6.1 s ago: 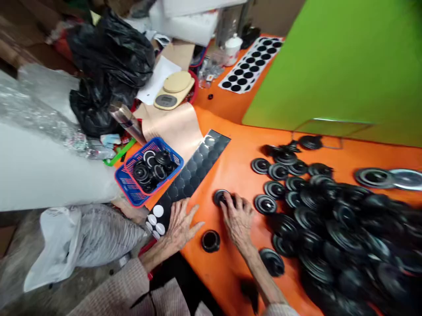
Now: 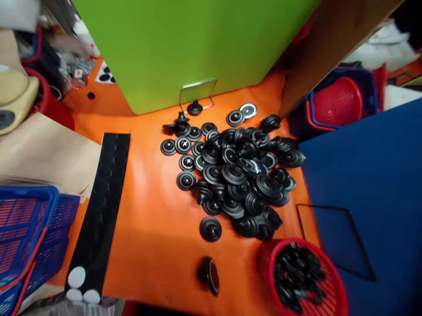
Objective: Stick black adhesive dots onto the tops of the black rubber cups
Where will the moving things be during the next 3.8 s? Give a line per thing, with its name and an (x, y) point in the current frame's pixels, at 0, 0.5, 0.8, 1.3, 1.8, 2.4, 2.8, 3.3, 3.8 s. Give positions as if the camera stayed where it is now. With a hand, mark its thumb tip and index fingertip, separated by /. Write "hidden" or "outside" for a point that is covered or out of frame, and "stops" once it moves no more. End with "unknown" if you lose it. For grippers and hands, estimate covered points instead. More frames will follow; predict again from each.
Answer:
black rubber cup: hidden hidden hidden hidden hidden (155, 310) outside outside outside
black rubber cup: (210, 275) (213, 250) (192, 265) stops
black rubber cup: (210, 229) (210, 229) (210, 229) (210, 229) hidden hidden hidden (206, 248) (222, 254)
bunch of black rubber cups: (214, 180) (217, 176) (218, 183) (206, 190) (183, 214) (187, 220) (188, 208) stops

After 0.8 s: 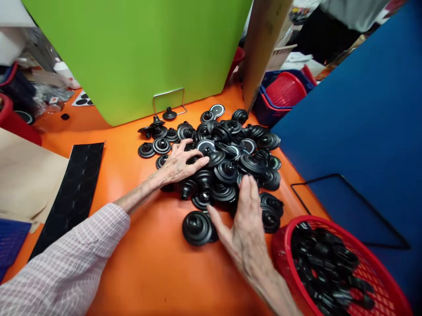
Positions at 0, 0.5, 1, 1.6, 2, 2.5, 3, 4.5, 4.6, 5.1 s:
black rubber cup: (211, 228) (211, 228) hidden hidden hidden (201, 255) (222, 258) stops
bunch of black rubber cups: (204, 180) (192, 189) (168, 224) (172, 232) (171, 214) stops
left hand: (206, 161)/(203, 159) (188, 183)/(187, 179) (141, 259)/(136, 223) (142, 296)/(130, 265) outside/(129, 285) outside outside/(142, 290) outside/(142, 293) outside/(142, 292) outside/(142, 288)
right hand: (211, 203)/(243, 173) (191, 212)/(197, 181) (176, 261)/(169, 241) (190, 293)/(187, 277) (170, 300)/(161, 275) (174, 292)/(168, 267) (184, 279)/(181, 254) (285, 241)/(285, 235) (293, 247)/(292, 238) outside/(375, 308)

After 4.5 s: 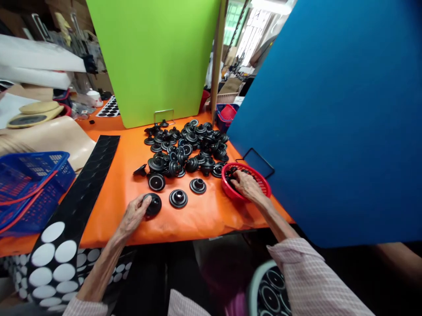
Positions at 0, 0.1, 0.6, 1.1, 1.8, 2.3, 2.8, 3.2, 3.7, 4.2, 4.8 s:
black rubber cup: (152, 206) (153, 205) (156, 204) (146, 206) (145, 207) (153, 211) (158, 214) (159, 213) (160, 213) (130, 195) (131, 196)
black rubber cup: (156, 182) (156, 182) (156, 182) (156, 182) (156, 182) (156, 182) (156, 182) (156, 182) (156, 182) (156, 181) (156, 210)
small black cap: hidden hidden hidden hidden (221, 179) (200, 212) (174, 217) (172, 216) hidden hidden (132, 193)
left hand: (155, 196)/(155, 198) (155, 197)/(155, 198) (154, 196)/(155, 197) (148, 198)/(150, 199) (152, 203)/(151, 202) (158, 209)/(160, 206) (163, 213)/(165, 205) (164, 214)/(166, 204) (166, 219)/(166, 208) (137, 192)/(130, 185) (152, 203)/(156, 201)
right hand: (232, 180)/(233, 178) (234, 178)/(234, 176) (266, 195)/(266, 196) (230, 183)/(232, 180) (221, 184)/(224, 182) (200, 216)/(197, 210) (169, 222)/(167, 212) (169, 223)/(165, 210) (165, 219)/(169, 213) (158, 184)/(161, 177) (227, 178)/(221, 176)

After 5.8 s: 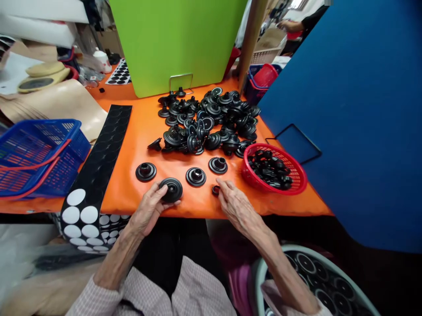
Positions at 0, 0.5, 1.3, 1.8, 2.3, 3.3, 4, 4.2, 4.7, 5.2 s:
black rubber cup: (170, 190) (176, 192) (176, 194) (176, 194) (160, 168) (151, 166) stops
black rubber cup: hidden hidden hidden hidden hidden (149, 150) (169, 189) (172, 194) (178, 194) (181, 193)
small black cap: (216, 190) (187, 195) (181, 198) (178, 201) hidden hidden (150, 164) stops
small black cap: hidden hidden hidden hidden hidden hidden (225, 176) (214, 187) (192, 195) (175, 178)
left hand: (169, 186)/(172, 184) (179, 192)/(179, 185) (179, 197)/(179, 188) (177, 203)/(178, 189) (166, 168)/(157, 160) (147, 138)/(150, 140) (170, 184)/(173, 185) (173, 188)/(175, 189) (180, 192)/(183, 191) (187, 198)/(185, 189)
right hand: (218, 196)/(210, 191) (187, 201)/(183, 189) (182, 198)/(184, 193) (179, 202)/(183, 191) (220, 166)/(221, 156) (252, 160)/(245, 158) (224, 179)/(219, 174) (213, 191)/(213, 175) (190, 202)/(189, 193) (189, 200)/(190, 187)

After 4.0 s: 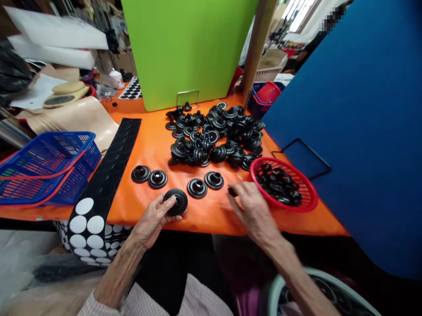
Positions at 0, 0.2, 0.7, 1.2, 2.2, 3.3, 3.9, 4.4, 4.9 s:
black rubber cup: (175, 202) (178, 207) (184, 207) (187, 206) (156, 164) stops
black rubber cup: hidden hidden hidden hidden hidden (191, 179) (170, 200) stops
small black cap: (232, 191) (220, 202) (198, 209) (181, 190) (156, 160) stops
small black cap: hidden hidden hidden hidden hidden hidden hidden (268, 169) (217, 207)
left hand: (177, 197)/(180, 198) (180, 201)/(182, 202) (187, 206)/(190, 205) (194, 213)/(192, 203) (166, 179)/(165, 175) (198, 178)/(200, 176) (172, 195)/(177, 197) (169, 196)/(175, 196) (173, 198)/(177, 198)
right hand: (231, 194)/(227, 189) (219, 206)/(220, 189) (197, 217)/(196, 208) (196, 215)/(197, 201) (211, 154)/(206, 154) (221, 174)/(214, 167) (268, 176)/(268, 174) (271, 174)/(268, 166) (219, 207)/(215, 201)

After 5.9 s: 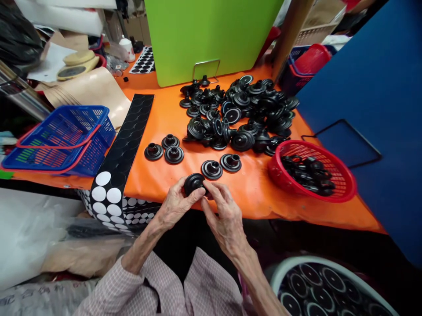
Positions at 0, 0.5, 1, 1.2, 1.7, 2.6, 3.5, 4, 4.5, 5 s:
black rubber cup: (194, 185) (196, 181) (175, 155) stops
black rubber cup: hidden hidden hidden hidden hidden (203, 162) (185, 183) (189, 184) (195, 186) (197, 185)
small black cap: hidden hidden hidden hidden hidden hidden (290, 163) (229, 190) (207, 192) hidden
left hand: (204, 188)/(203, 181) (200, 189)/(200, 179) (173, 159)/(164, 150) (166, 156)/(160, 149) (206, 138)/(208, 122) (210, 164)/(209, 160) (188, 181)/(191, 177) (193, 184)/(196, 181) (198, 187)/(202, 181) (203, 194)/(203, 183)
right hand: (204, 197)/(199, 181) (200, 189)/(202, 182) (195, 136)/(197, 119) (195, 135)/(195, 120) (223, 133)/(224, 127) (245, 167)/(245, 145) (291, 161)/(289, 165) (229, 195)/(225, 189) (204, 197)/(200, 183) (201, 192)/(203, 188)

